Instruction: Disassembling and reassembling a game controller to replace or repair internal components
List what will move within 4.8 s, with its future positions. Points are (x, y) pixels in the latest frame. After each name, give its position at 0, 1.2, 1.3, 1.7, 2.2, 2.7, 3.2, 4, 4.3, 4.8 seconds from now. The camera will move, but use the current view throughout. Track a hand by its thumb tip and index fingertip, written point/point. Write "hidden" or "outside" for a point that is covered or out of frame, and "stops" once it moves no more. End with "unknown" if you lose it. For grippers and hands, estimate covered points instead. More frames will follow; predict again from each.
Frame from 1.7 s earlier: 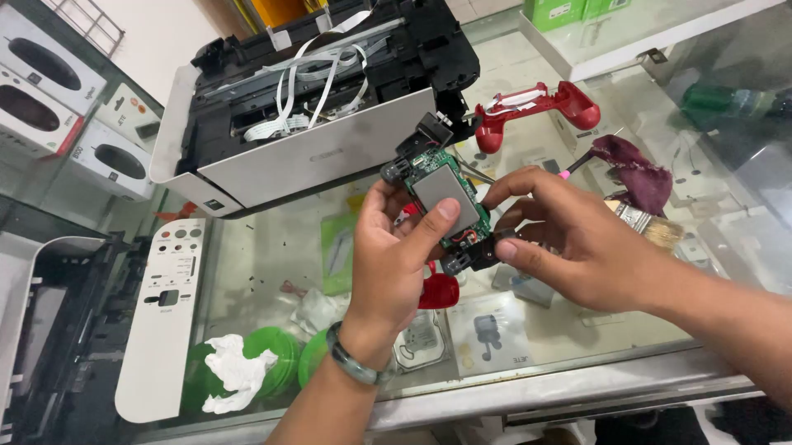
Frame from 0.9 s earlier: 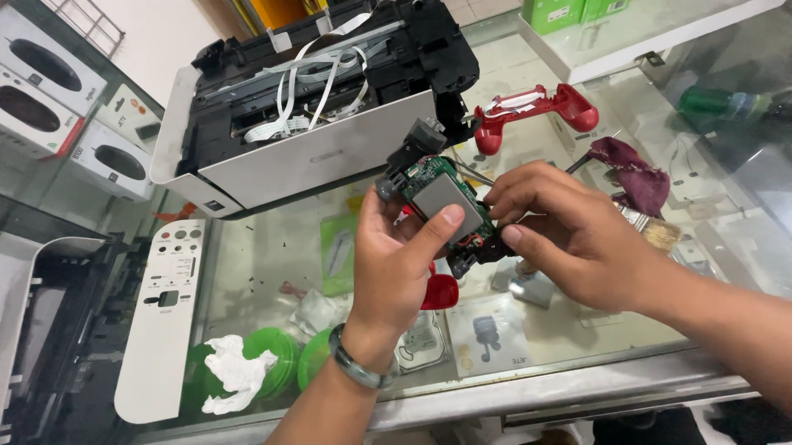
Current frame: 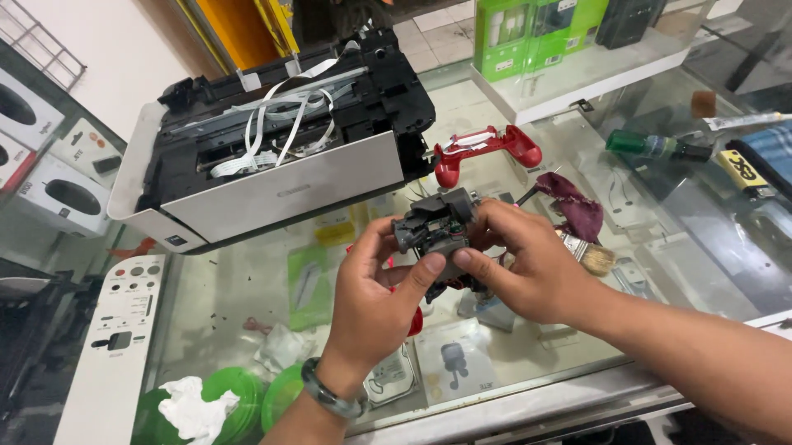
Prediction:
controller circuit board assembly with battery: (443, 241) (452, 251) (454, 251) (454, 258) (459, 259) (457, 251) (457, 246) (461, 246) (465, 245) (471, 248)
left hand: (438, 258)/(421, 228) (451, 264)/(434, 239) (454, 269)/(435, 238) (439, 274)/(431, 242) (430, 270)/(433, 248) (434, 259)/(431, 248) (436, 264)/(430, 254) (440, 270)/(432, 255) stops
right hand: (458, 251)/(477, 251) (466, 257)/(456, 244) (467, 255)/(465, 248) (464, 274)/(469, 249) (479, 267)/(472, 250) (456, 301)/(489, 230) (464, 282)/(487, 229) (456, 297)/(489, 230) (458, 289)/(491, 233) (461, 294)/(505, 238)

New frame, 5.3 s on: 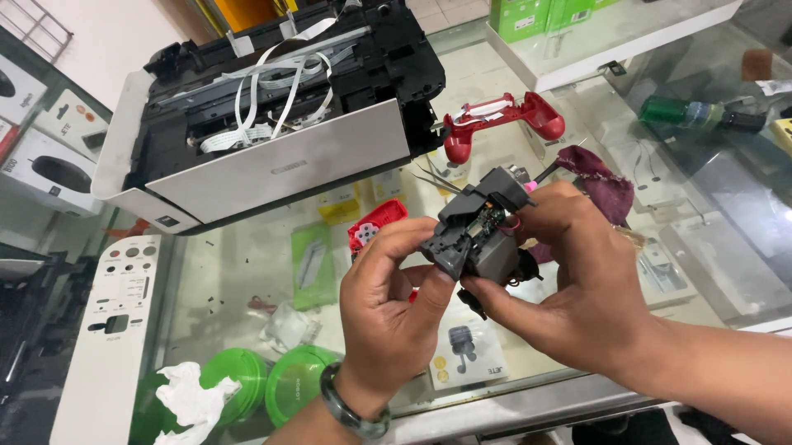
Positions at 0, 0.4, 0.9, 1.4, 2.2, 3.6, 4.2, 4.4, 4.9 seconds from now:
controller circuit board assembly with battery: (483, 239) (482, 241) (473, 245) (452, 241) (467, 231) (428, 230) (339, 212) (336, 225) (346, 235)
left hand: (444, 270)/(434, 239) (445, 265)/(436, 240) (469, 273)/(429, 237) (443, 256)/(411, 223) (460, 256)/(424, 189) (442, 242)/(421, 212) (340, 201)/(330, 172) (339, 208)/(339, 201) (349, 221)/(347, 220)
right hand: (470, 281)/(524, 230) (474, 283)/(521, 235) (479, 281)/(520, 251) (464, 282)/(493, 200) (468, 226)/(491, 230) (459, 243)/(465, 225) (474, 204)/(461, 182) (470, 201)/(459, 185) (460, 224)/(447, 215)

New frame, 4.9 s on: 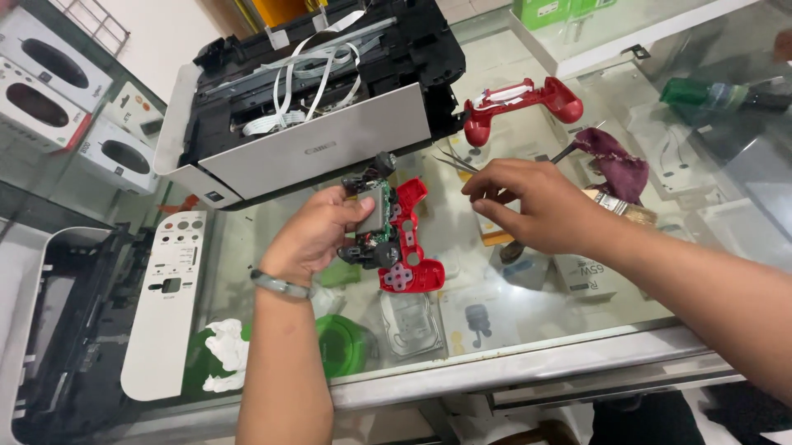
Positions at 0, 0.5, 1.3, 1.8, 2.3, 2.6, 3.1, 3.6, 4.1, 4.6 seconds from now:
controller circuit board assembly with battery: (372, 213) (388, 226) (388, 223) (388, 225) (375, 214) (320, 173) (363, 179) (401, 194) (411, 195) (438, 217)
red controller back shell: (520, 101) (520, 101) (520, 101) (520, 101) (520, 101) (520, 101) (520, 101) (520, 103) (544, 78) (502, 93)
left hand: (375, 199)/(373, 199) (390, 217)/(383, 194) (390, 212)/(380, 192) (395, 213)/(384, 193) (380, 206)/(363, 175) (317, 164)/(301, 147) (362, 170)/(345, 147) (402, 178)/(394, 164) (406, 183)/(408, 171) (443, 206)/(438, 187)
right hand: (478, 201)/(466, 193) (476, 209)/(465, 205) (472, 219)/(463, 216) (471, 220)/(463, 218) (473, 220)/(463, 217) (448, 282)/(440, 240) (440, 301)/(431, 258) (548, 105)/(576, 102) (609, 64)/(617, 56) (566, 99)/(541, 77)

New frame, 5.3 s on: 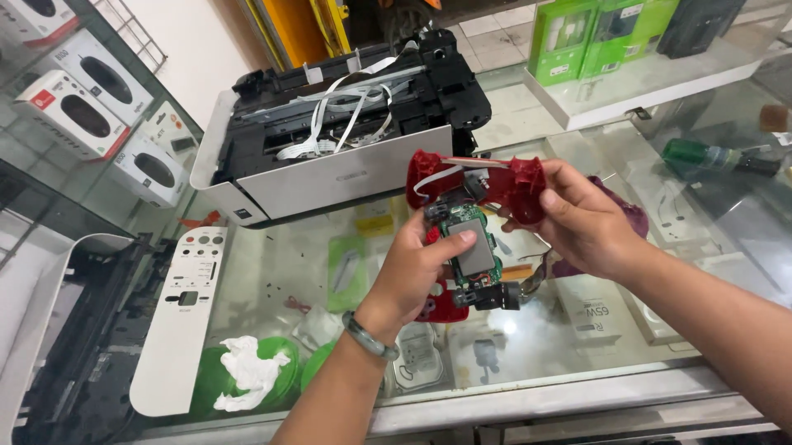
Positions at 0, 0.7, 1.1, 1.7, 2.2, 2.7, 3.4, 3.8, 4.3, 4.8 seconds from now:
controller circuit board assembly with battery: (470, 247) (471, 250) (431, 239) (346, 275) (338, 270) stops
red controller back shell: (478, 183) (490, 185) (506, 177) (512, 172) (506, 182) (507, 186) (505, 190) (505, 210) (494, 242) (499, 263)
left hand: (476, 234)/(465, 209) (473, 237)/(466, 211) (430, 222)/(424, 203) (349, 257)/(349, 255) (339, 249)/(325, 234) (336, 250)/(325, 235) (325, 216)/(308, 217) (477, 228)/(444, 192) (477, 254)/(439, 208) (485, 277)/(453, 239)
right hand: (545, 196)/(522, 174) (539, 242)/(517, 186) (571, 199)/(542, 127) (584, 199)/(558, 137) (570, 203)/(541, 148) (567, 204)/(539, 153) (564, 204)/(536, 156) (563, 230)/(538, 180) (524, 290)/(515, 226) (534, 304)/(511, 253)

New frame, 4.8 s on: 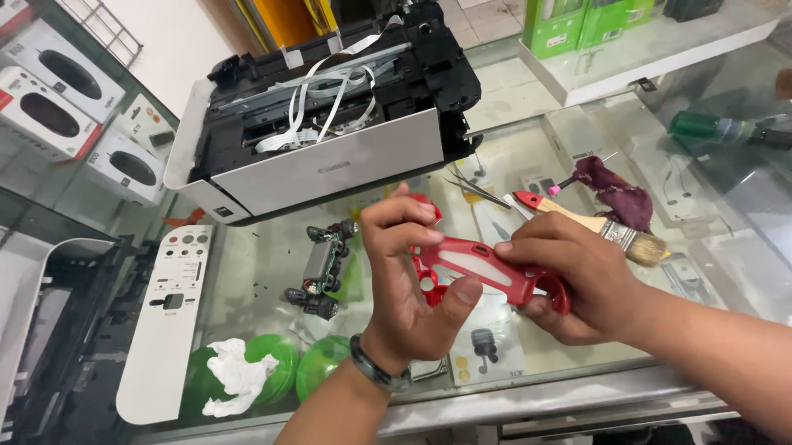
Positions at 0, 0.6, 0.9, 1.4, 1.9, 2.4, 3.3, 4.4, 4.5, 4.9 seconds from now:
controller circuit board assembly with battery: (322, 266) (322, 266) (322, 266) (322, 266) (322, 266) (322, 266) (322, 266) (333, 276) (335, 273) (343, 272)
red controller back shell: (485, 266) (495, 234) (496, 236) (496, 240) (494, 242) (495, 239) (487, 234) (521, 150) (520, 153) (513, 162)
left hand: (471, 280)/(435, 238) (453, 240)/(450, 210) (464, 247)/(461, 219) (481, 238)/(474, 226) (476, 239)/(472, 235) (478, 238)/(474, 231) (399, 209)/(432, 178) (347, 252)/(318, 274) (353, 253)/(317, 261) (357, 262)/(334, 245)
right hand: (529, 303)/(504, 248) (542, 197)/(508, 193) (544, 199)/(515, 198) (544, 217)/(516, 206) (541, 221)/(513, 210) (551, 215)/(519, 205) (573, 171)/(470, 204) (522, 184)/(520, 144) (520, 187)/(518, 148) (518, 194)/(514, 149)

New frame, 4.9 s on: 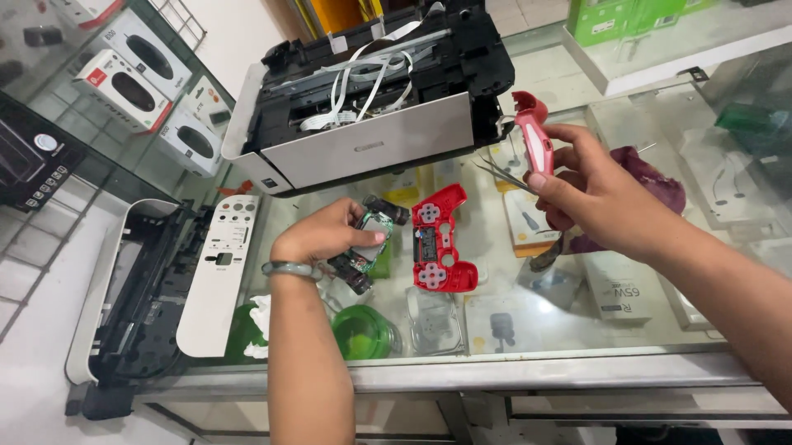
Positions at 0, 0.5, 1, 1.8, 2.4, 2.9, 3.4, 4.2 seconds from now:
controller circuit board assembly with battery: (369, 241) (406, 188) (447, 189) (464, 184) (466, 188) (462, 191) (465, 191) (417, 178)
red controller back shell: (535, 146) (534, 157) (523, 176) (519, 176) (511, 176) (520, 171) (537, 155) (549, 154)
left hand: (383, 235)/(363, 220) (416, 181)/(402, 160) (444, 190)/(438, 170) (466, 196)/(452, 182) (473, 204)/(455, 180) (464, 200)/(451, 179) (459, 196)/(448, 174) (401, 174)/(389, 151)
right hand: (536, 177)/(538, 134) (523, 225)/(535, 124) (504, 270)/(526, 160) (509, 275)/(525, 170) (503, 275)/(525, 166) (516, 272)/(531, 164) (527, 248)/(538, 145) (579, 135)/(555, 125)

